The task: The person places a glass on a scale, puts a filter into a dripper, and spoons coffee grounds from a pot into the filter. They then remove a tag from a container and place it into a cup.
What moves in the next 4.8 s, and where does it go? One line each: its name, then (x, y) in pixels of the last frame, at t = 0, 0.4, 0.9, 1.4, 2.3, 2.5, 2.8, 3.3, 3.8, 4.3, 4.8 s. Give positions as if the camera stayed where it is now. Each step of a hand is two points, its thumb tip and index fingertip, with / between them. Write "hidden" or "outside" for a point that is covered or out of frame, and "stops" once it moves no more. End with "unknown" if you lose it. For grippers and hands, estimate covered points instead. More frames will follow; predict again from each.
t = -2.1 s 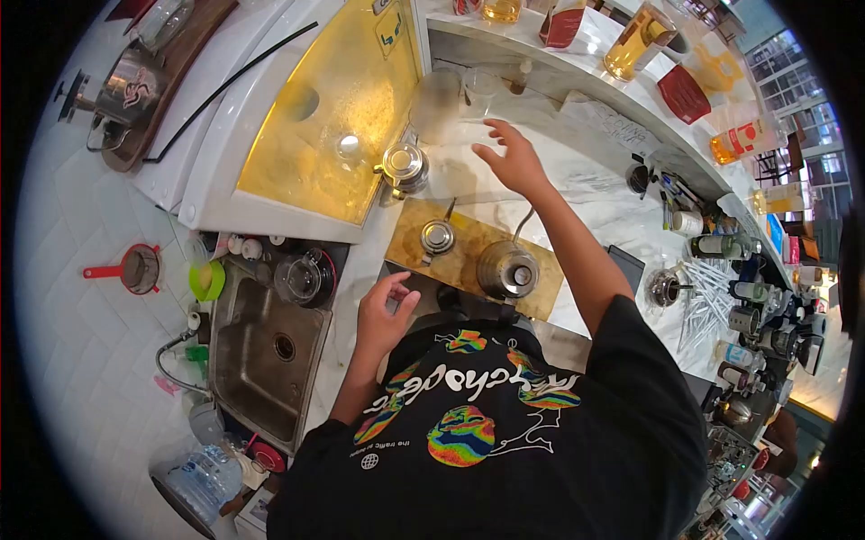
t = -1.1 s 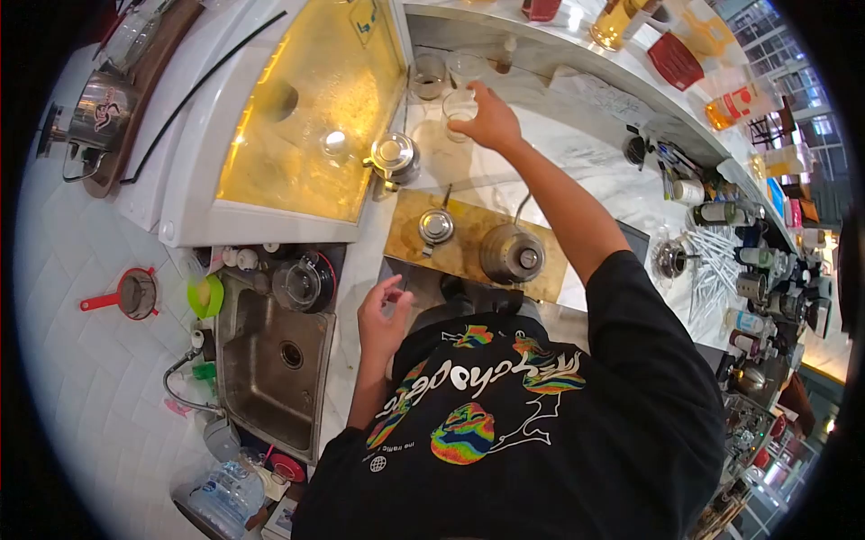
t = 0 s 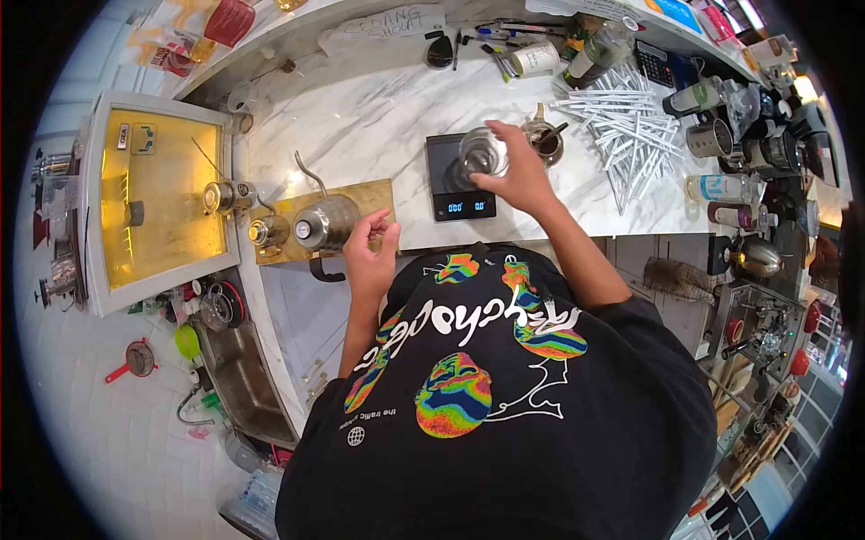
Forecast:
clear drinking glass: (481, 155) (458, 161) stops
glass teapot of coffee grounds: (542, 142) (542, 142) (542, 142) (537, 146) (525, 148) stops
left hand: (394, 223)/(388, 209) (413, 210)/(403, 198) (426, 197)/(417, 182) (446, 192)/(438, 174) (449, 223)/(440, 206) (427, 236)/(419, 219) (373, 262)/(363, 245) (258, 277)/(251, 266) (227, 229)/(210, 223) (222, 199)/(204, 191) (220, 202)/(200, 192)
right hand: (479, 171)/(492, 121) (460, 184)/(457, 128) (530, 166)/(541, 147) (535, 172)/(541, 177) (526, 177)/(530, 163) (498, 179)/(502, 153) (433, 201)/(435, 174) (301, 270)/(299, 247) (278, 284)/(277, 265) (263, 284)/(261, 265) (256, 284)/(253, 265)

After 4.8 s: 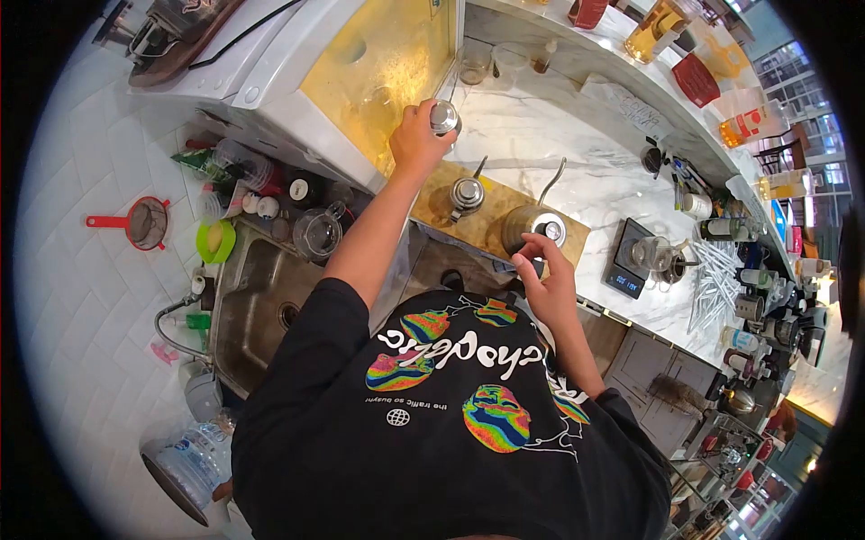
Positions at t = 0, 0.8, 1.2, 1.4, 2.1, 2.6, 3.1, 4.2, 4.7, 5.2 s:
metal coffee dripper: (443, 121) (463, 150) (597, 205) (636, 234) (679, 259) stops
round metal dripper lid: (443, 116) (459, 145) (593, 201) (633, 230) (678, 257) (676, 255) (675, 254) (672, 304) (665, 303) (673, 305)
left hand: (452, 131)/(435, 101) (473, 165)/(462, 123) (600, 224)/(603, 179) (637, 248)/(646, 210) (677, 272)/(688, 244) (663, 282)/(671, 230) (645, 295)/(645, 241) (645, 295)/(642, 255) (639, 299)/(634, 284) (667, 303)/(662, 281)
right hand: (516, 256)/(525, 235) (575, 260)/(583, 242) (662, 275)/(666, 261) (684, 281)/(689, 267) (712, 282)/(716, 270) (698, 277)/(705, 260) (673, 272)/(683, 244) (668, 308)/(680, 295) (660, 311)/(671, 295) (674, 305)/(686, 291)

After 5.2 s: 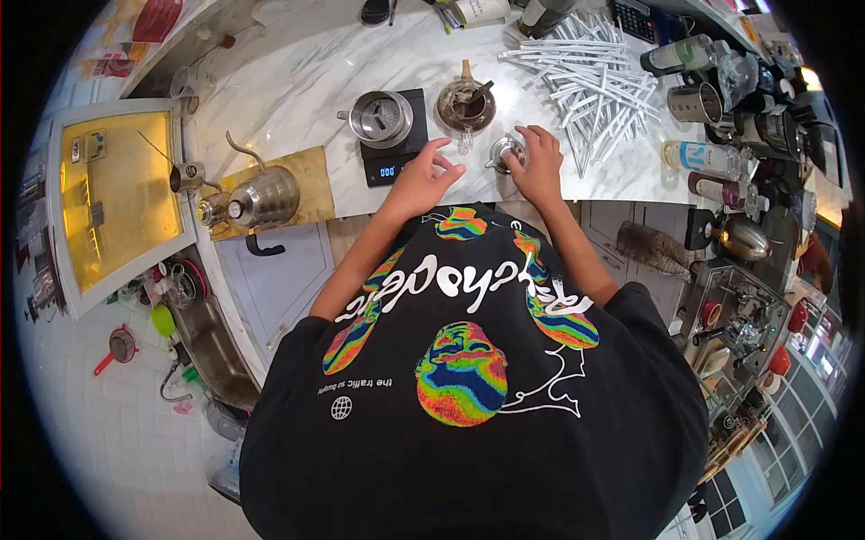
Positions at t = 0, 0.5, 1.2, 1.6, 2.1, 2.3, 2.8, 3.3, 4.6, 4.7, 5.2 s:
glass teapot of coffee grounds: (465, 105) (465, 108) (469, 95) (412, 103) (325, 139) (286, 149) (235, 169) (204, 188) (220, 195) stops
metal spoon: (481, 92) (481, 92) (502, 92) (422, 116) (310, 193) (262, 210) (187, 253) (168, 270) (177, 284) (178, 283) (185, 276)
left hand: (459, 166)/(446, 140) (475, 134)/(474, 145) (452, 143)/(451, 157) (395, 172)/(401, 185) (325, 217)/(331, 203) (283, 225)/(283, 212) (236, 239)/(232, 220) (212, 254)/(205, 231) (229, 252)/(211, 238) (224, 255)/(207, 240) (221, 254)/(220, 235)
right hand: (508, 154)/(517, 126) (513, 125)/(522, 102) (509, 101)/(505, 86) (446, 134)/(437, 111) (327, 214)/(305, 205) (282, 235)/(251, 227) (206, 286)/(183, 275) (188, 306)/(171, 294) (192, 307)/(176, 301) (193, 305)/(177, 299) (198, 293)/(184, 287)

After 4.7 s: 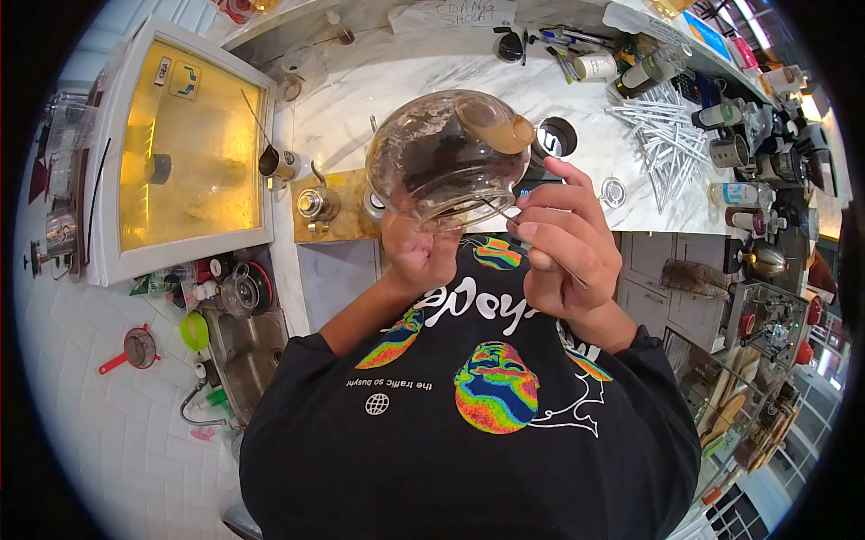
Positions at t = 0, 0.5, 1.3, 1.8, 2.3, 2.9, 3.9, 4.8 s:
glass teapot of coffee grounds: (449, 157) (454, 156) (491, 120) (502, 119) (486, 120) (502, 147) (496, 141) (493, 129)
metal spoon: (499, 211) (502, 207) (537, 145) (604, 147) (600, 135) (547, 191) (534, 182) (602, 146)
left hand: (453, 221)/(442, 197) (458, 216)/(460, 196) (486, 175)/(473, 186) (495, 161)/(485, 175) (481, 161)/(473, 175) (485, 200)/(484, 193) (486, 195)/(471, 201) (485, 167)/(477, 182)
right hand: (513, 244)/(520, 225) (517, 231)/(524, 214) (573, 145)/(568, 128) (635, 154)/(630, 140) (606, 157)/(607, 143) (559, 222)/(569, 200) (559, 193)/(546, 178) (614, 160)/(612, 150)

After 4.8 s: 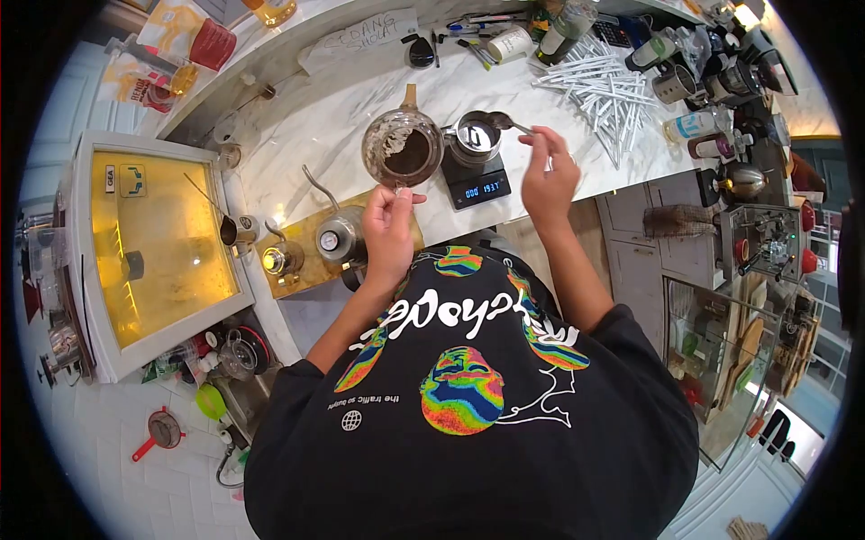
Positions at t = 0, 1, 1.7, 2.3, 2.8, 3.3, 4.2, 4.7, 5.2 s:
glass teapot of coffee grounds: (403, 148) (400, 180) (404, 182) (426, 165) (463, 125) (453, 117) (417, 134) (461, 144) (460, 133)
metal spoon: (518, 127) (434, 221) (443, 225) (479, 205) (513, 138) (516, 109) (531, 86) (534, 146) (525, 143)
left hand: (406, 187)/(403, 203) (397, 232)/(387, 235) (394, 235)/(393, 222) (420, 215)/(415, 212) (466, 172)/(458, 190) (464, 152)/(468, 171) (436, 169)/(442, 186) (473, 194)/(468, 186) (479, 182)/(471, 176)
right hand: (535, 137)/(530, 127) (454, 234)/(449, 226) (460, 239)/(456, 231) (495, 217)/(496, 208) (536, 127)/(519, 126) (543, 94)/(526, 94) (558, 99)/(552, 89) (556, 159)/(556, 146) (549, 161)/(547, 146)

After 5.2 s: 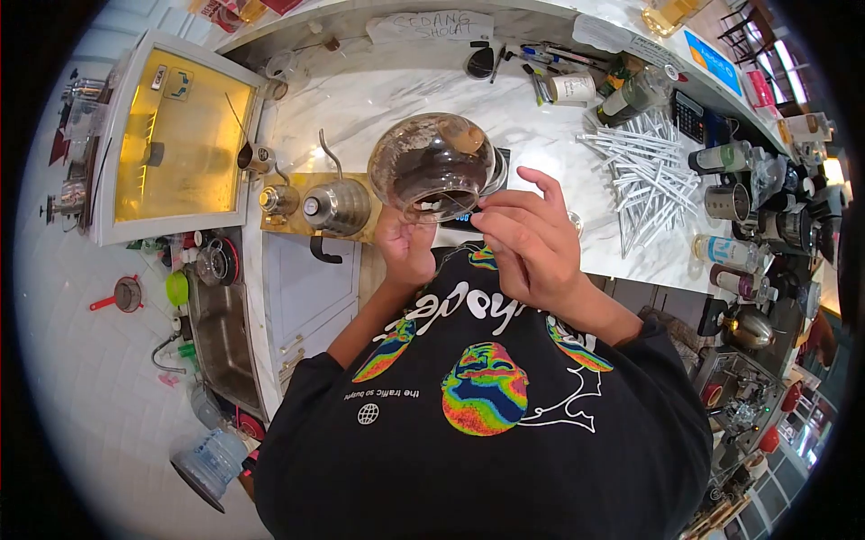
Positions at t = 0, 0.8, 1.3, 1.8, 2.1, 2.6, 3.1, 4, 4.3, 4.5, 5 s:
glass teapot of coffee grounds: (431, 166) (433, 163) (448, 153) (428, 146) (410, 145) (418, 145) (434, 153) (446, 166) (459, 161) (457, 156) (414, 147)
metal spoon: (462, 205) (464, 203) (480, 185) (497, 166) (530, 151) (516, 159) (492, 198) (486, 199) (499, 190) (503, 176) (535, 153)
left hand: (428, 219)/(422, 211) (424, 217)/(424, 198) (444, 200)/(436, 214) (427, 184)/(431, 202) (413, 181)/(417, 199) (416, 181)/(421, 196) (430, 197)/(434, 200) (437, 208)/(434, 210) (449, 202)/(442, 213) (452, 197)/(443, 210) (419, 181)/(421, 200)
right hand: (485, 231)/(478, 218) (489, 225)/(484, 216) (511, 185)/(493, 177) (531, 164)/(515, 158) (559, 156)/(547, 148) (526, 175)/(522, 162) (517, 199)/(512, 191) (507, 215)/(503, 204) (517, 192)/(507, 182) (533, 173)/(519, 165) (563, 157)/(551, 149)

